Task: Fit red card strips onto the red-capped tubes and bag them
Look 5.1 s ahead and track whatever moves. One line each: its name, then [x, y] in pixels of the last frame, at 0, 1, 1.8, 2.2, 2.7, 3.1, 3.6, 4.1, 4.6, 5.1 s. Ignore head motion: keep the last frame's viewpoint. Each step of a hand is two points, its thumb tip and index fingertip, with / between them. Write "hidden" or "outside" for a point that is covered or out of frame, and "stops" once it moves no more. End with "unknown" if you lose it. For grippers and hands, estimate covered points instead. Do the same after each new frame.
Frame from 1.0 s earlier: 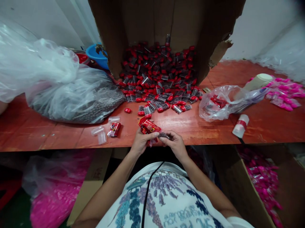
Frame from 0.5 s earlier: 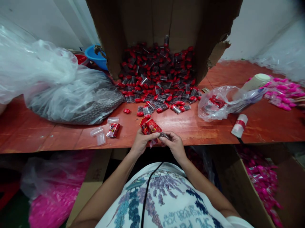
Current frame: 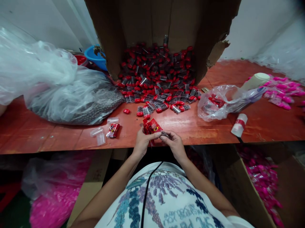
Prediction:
bunch of red printed card sleeves: [150, 127] [150, 130] [148, 129] [146, 129] [147, 129] [149, 130] [150, 134] [149, 131] [140, 129] [132, 128]
red-capped tube with dark contents: [164, 134] [164, 135] [162, 133] [161, 133] [160, 131] [159, 133] [173, 126] [192, 126] stops
left hand: [161, 133]/[155, 129] [160, 135]/[156, 132] [158, 132]/[154, 128] [158, 132]/[152, 128] [155, 129]/[152, 131] [160, 134]/[155, 132] [157, 132]/[158, 128] [152, 126]/[156, 125] [145, 130]/[147, 129] [139, 128]/[139, 127]
right hand: [162, 137]/[162, 133] [162, 138]/[163, 133] [162, 138]/[162, 132] [161, 140]/[163, 131] [163, 137]/[164, 131] [161, 141]/[163, 128] [175, 134]/[175, 128] [159, 138]/[159, 130] [148, 131]/[147, 125] [150, 122]/[147, 116]

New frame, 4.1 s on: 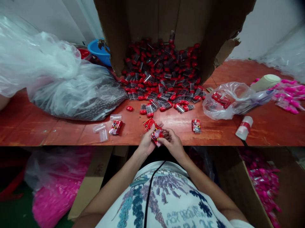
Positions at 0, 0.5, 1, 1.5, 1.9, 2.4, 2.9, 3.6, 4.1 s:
bunch of red printed card sleeves: [152, 129] [144, 127] [136, 126] [137, 123] [135, 125] [134, 127] [149, 127] [150, 128] [155, 122]
red-capped tube with dark contents: [150, 112] [150, 112] [150, 112] [150, 112] [150, 112] [154, 125] [166, 127] [168, 129] [169, 129]
left hand: [156, 125]/[160, 123] [149, 128]/[151, 127] [143, 126]/[143, 125] [146, 124]/[145, 122] [143, 127]/[141, 124] [139, 123]/[137, 123] [152, 122]/[153, 123] [156, 123]/[155, 124] [167, 129]/[163, 126]
right hand: [163, 137]/[163, 129] [152, 130]/[151, 123] [154, 121]/[151, 114] [150, 123]/[148, 117] [149, 121]/[144, 117] [153, 126]/[150, 124] [167, 129]/[166, 123] [169, 131]/[169, 125] [169, 134]/[169, 128]

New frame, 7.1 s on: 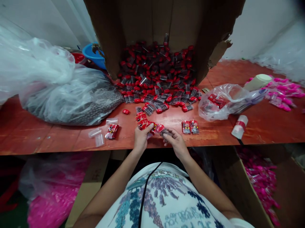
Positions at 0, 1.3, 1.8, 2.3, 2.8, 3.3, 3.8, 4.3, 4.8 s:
bunch of red printed card sleeves: [143, 122] [147, 124] [146, 124] [149, 124] [151, 125] [150, 124] [149, 124] [151, 132] [148, 130]
red-capped tube with dark contents: [164, 131] [164, 135] [165, 137] [169, 137] [170, 137] [167, 136] [169, 138] [172, 148] [167, 141]
left hand: [153, 125]/[150, 123] [160, 131]/[152, 121] [159, 129]/[153, 121] [163, 132]/[155, 122] [165, 135]/[157, 122] [161, 130]/[157, 122] [162, 130]/[157, 122] [162, 138]/[155, 133] [160, 135]/[153, 132]
right hand: [165, 135]/[164, 128] [166, 141]/[164, 131] [166, 141]/[161, 131] [168, 140]/[166, 132] [169, 140]/[167, 133] [169, 141]/[167, 133] [170, 142]/[169, 134] [167, 151]/[166, 140] [167, 145]/[165, 135]

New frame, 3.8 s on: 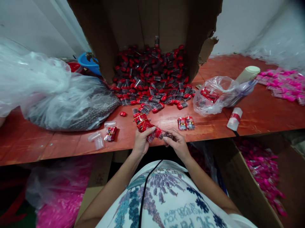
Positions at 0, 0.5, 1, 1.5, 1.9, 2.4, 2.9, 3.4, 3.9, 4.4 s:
bunch of red printed card sleeves: [143, 123] [145, 130] [141, 128] [147, 120] [148, 119] [147, 123] [150, 129] [146, 132] stops
red-capped tube with dark contents: [163, 135] [166, 144] [161, 138] [163, 128] [164, 126] [164, 131] [167, 135] [166, 139] [162, 139] [164, 141]
left hand: [155, 128]/[151, 120] [155, 134]/[149, 131] [153, 132]/[147, 130] [156, 125]/[152, 122] [156, 125]/[155, 123] [157, 130]/[155, 127] [160, 136]/[158, 132] [158, 140]/[154, 135] [155, 137]/[152, 134] [157, 139]/[153, 136]
right hand: [165, 139]/[162, 131] [161, 147]/[159, 136] [160, 141]/[158, 132] [160, 130]/[162, 125] [162, 126]/[162, 125] [161, 132]/[164, 129] [165, 135]/[168, 134] [163, 141]/[167, 137] [164, 140]/[163, 135] [161, 144]/[160, 137]

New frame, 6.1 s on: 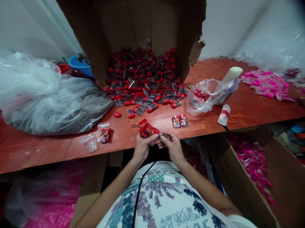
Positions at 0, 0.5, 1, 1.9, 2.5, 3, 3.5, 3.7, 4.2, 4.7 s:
bunch of red printed card sleeves: [146, 129] [148, 128] [148, 128] [145, 132] [146, 131] [147, 131] [147, 132] [150, 132] [153, 132] [163, 129]
red-capped tube with dark contents: [165, 136] [166, 136] [166, 135] [165, 137] [165, 136] [164, 137] [165, 138] [164, 135] [163, 136] [182, 119]
left hand: [158, 135]/[154, 131] [159, 135]/[155, 129] [160, 136]/[154, 129] [155, 134]/[153, 132] [160, 137]/[156, 133] [160, 137]/[157, 134] [160, 137]/[158, 135] [161, 137]/[158, 134] [164, 138]/[162, 134] [169, 132]/[166, 127]
right hand: [162, 137]/[162, 134] [164, 138]/[164, 134] [164, 138]/[164, 134] [165, 140]/[163, 133] [163, 140]/[165, 131] [161, 141]/[163, 133] [162, 141]/[163, 136] [164, 139]/[164, 134] [162, 141]/[162, 132] [183, 124]/[185, 120]

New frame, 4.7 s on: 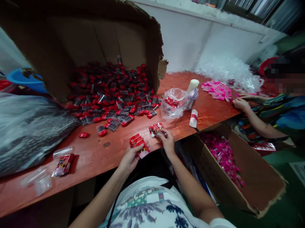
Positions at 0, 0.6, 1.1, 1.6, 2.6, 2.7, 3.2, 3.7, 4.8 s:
bunch of red printed card sleeves: [139, 144] [138, 143] [140, 143] [135, 138] [119, 137] [119, 139] [99, 144] [89, 139] [117, 137]
red-capped tube with dark contents: [152, 114] [152, 114] [152, 114] [152, 114] [148, 115] [141, 124] [124, 143] [116, 145] [138, 142]
left hand: [145, 146]/[142, 141] [145, 142]/[142, 140] [146, 142]/[143, 140] [143, 138]/[140, 136] [123, 133]/[121, 132] [122, 133]/[120, 133] [108, 138]/[106, 139] [102, 144]/[99, 140] [127, 135]/[124, 131]
right hand: [159, 135]/[160, 130] [156, 139]/[158, 128] [156, 137]/[155, 131] [147, 140]/[145, 134] [148, 119]/[145, 115] [143, 126]/[140, 123] [123, 146]/[122, 141] [111, 150]/[112, 143] [137, 146]/[133, 136]

